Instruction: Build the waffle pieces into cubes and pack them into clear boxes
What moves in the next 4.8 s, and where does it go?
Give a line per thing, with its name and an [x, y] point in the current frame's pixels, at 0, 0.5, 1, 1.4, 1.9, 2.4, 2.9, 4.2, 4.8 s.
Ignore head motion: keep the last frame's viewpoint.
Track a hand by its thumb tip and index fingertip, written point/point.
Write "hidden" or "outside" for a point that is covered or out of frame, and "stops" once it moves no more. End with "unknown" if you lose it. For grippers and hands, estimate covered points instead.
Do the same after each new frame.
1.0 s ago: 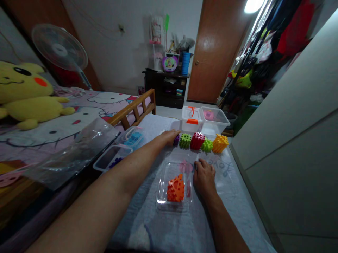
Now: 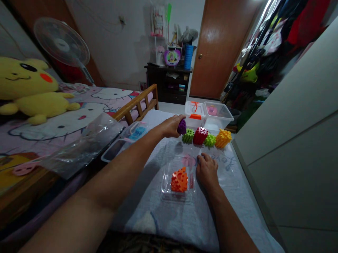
purple waffle cube: [182, 127] [182, 156] [182, 160] [183, 161] [181, 162] [182, 158] [181, 158] [179, 158] [179, 158]
plain clear plastic lid: [222, 164] [222, 164] [222, 164] [222, 164] [222, 164] [222, 164] [222, 164] [222, 166] [181, 165]
left hand: [178, 136]/[186, 118] [175, 163]/[189, 149] [176, 168]/[185, 156] [177, 167]/[186, 157] [175, 168]/[186, 155] [179, 166]/[186, 153] [179, 165]/[183, 156] [167, 157]/[167, 151] [166, 155]/[167, 153]
right hand: [200, 164]/[197, 158] [200, 164]/[197, 158] [200, 164]/[197, 158] [200, 164]/[197, 158] [200, 164]/[197, 158] [200, 164]/[197, 158] [202, 164]/[199, 156] [235, 164]/[233, 163] [196, 165]/[197, 163]

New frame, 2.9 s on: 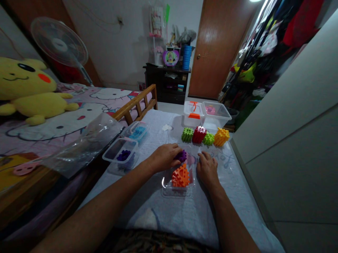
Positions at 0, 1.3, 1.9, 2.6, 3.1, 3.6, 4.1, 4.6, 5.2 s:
plain clear plastic lid: [221, 162] [220, 163] [181, 163] [180, 167] stops
left hand: [179, 163]/[183, 155] [167, 155]/[167, 150] [166, 154]/[167, 151] [169, 155]/[169, 151] [169, 157]/[168, 151] [171, 163]/[166, 163] [171, 164]/[164, 169] [171, 164]/[164, 168] [168, 181]/[162, 179]
right hand: [201, 162]/[198, 154] [233, 161]/[231, 160] [195, 162]/[197, 160] [193, 168]/[195, 164] [193, 167]/[193, 165] stops

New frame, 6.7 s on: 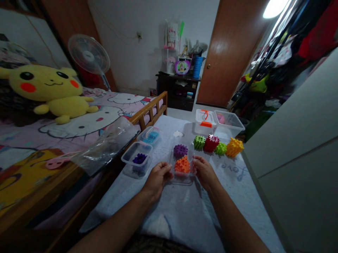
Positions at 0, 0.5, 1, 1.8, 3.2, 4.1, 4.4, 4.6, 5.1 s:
purple waffle cube: [181, 150] [179, 138] [179, 131] [178, 124] [169, 120] stops
orange waffle cube: [182, 164] [179, 149] [178, 140] [177, 131] [167, 128] stops
shallow clear plastic box: [182, 164] [180, 148] [178, 139] [177, 131] [168, 126] stops
plain clear plastic lid: [182, 159] [179, 144] [178, 136] [177, 128] [168, 123] stops
clear lid with orange handle: [205, 116] [205, 116] [205, 116] [205, 116] [205, 116] [205, 115] [205, 115] [204, 114] [199, 120]
left hand: [173, 166]/[168, 167] [170, 150]/[167, 152] [171, 142]/[169, 143] [172, 131]/[170, 134] [171, 132]/[171, 134] unknown
right hand: [191, 161]/[194, 158] [186, 146]/[190, 147] [184, 137]/[187, 141] [181, 134]/[184, 134] [172, 130]/[176, 128] [210, 129]/[206, 125] [210, 128]/[207, 126] [209, 127]/[205, 124] [227, 122]/[226, 117]

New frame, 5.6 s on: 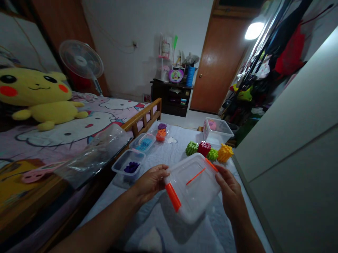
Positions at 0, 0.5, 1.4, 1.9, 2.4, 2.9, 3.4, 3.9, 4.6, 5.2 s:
clear box with orange latches: [193, 193] [193, 190] [191, 189] [191, 189] [191, 188] [192, 188] [191, 188] [180, 186] stops
clear lid with orange handle: [193, 185] [194, 182] [192, 181] [193, 182] [192, 181] [193, 180] [197, 174] [237, 183] [229, 190] [229, 191]
left hand: [171, 174]/[169, 170] [174, 164]/[172, 159] [176, 173]/[172, 170] [175, 169]/[173, 171] [170, 167]/[172, 166] [170, 169]/[170, 166] [170, 172]/[170, 163] [163, 173]/[163, 163] [163, 173]/[163, 164] [162, 169]/[162, 166]
right hand: [216, 174]/[214, 167] [212, 190]/[215, 179] [210, 175]/[210, 178] [212, 175]/[208, 177] [218, 178]/[208, 178] [212, 178]/[212, 168] [212, 172]/[207, 172] [247, 184]/[244, 183] [229, 188]/[225, 187] [230, 185]/[227, 181]

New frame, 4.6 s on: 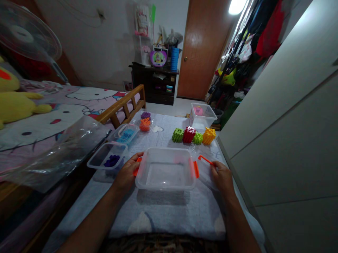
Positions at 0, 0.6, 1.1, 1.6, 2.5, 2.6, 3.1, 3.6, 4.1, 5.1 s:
green waffle piece stack: [178, 133] [178, 133] [178, 133] [178, 133] [180, 133] [179, 133] [179, 151] [178, 175] [180, 177] [182, 176]
left hand: [146, 162]/[147, 153] [146, 158]/[146, 155] [151, 152]/[151, 144] [175, 140]/[181, 126] [175, 140]/[179, 133] [174, 138]/[178, 132] [172, 161]/[182, 149] [172, 184]/[178, 173] [176, 183]/[181, 172] [180, 188]/[180, 173]
right hand: [212, 165]/[209, 165] [213, 163]/[211, 160] [206, 163]/[203, 157] stops

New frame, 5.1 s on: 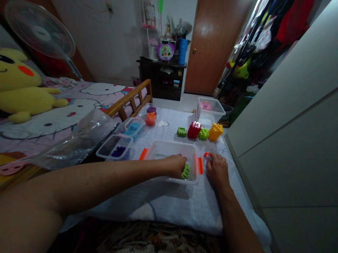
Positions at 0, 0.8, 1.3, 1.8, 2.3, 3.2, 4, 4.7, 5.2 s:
green waffle piece stack: [182, 131] [182, 131] [183, 131] [184, 130] [174, 144] [168, 170] [172, 168] [171, 170] [168, 170]
left hand: [183, 182]/[184, 167] [180, 137]/[183, 127] unknown

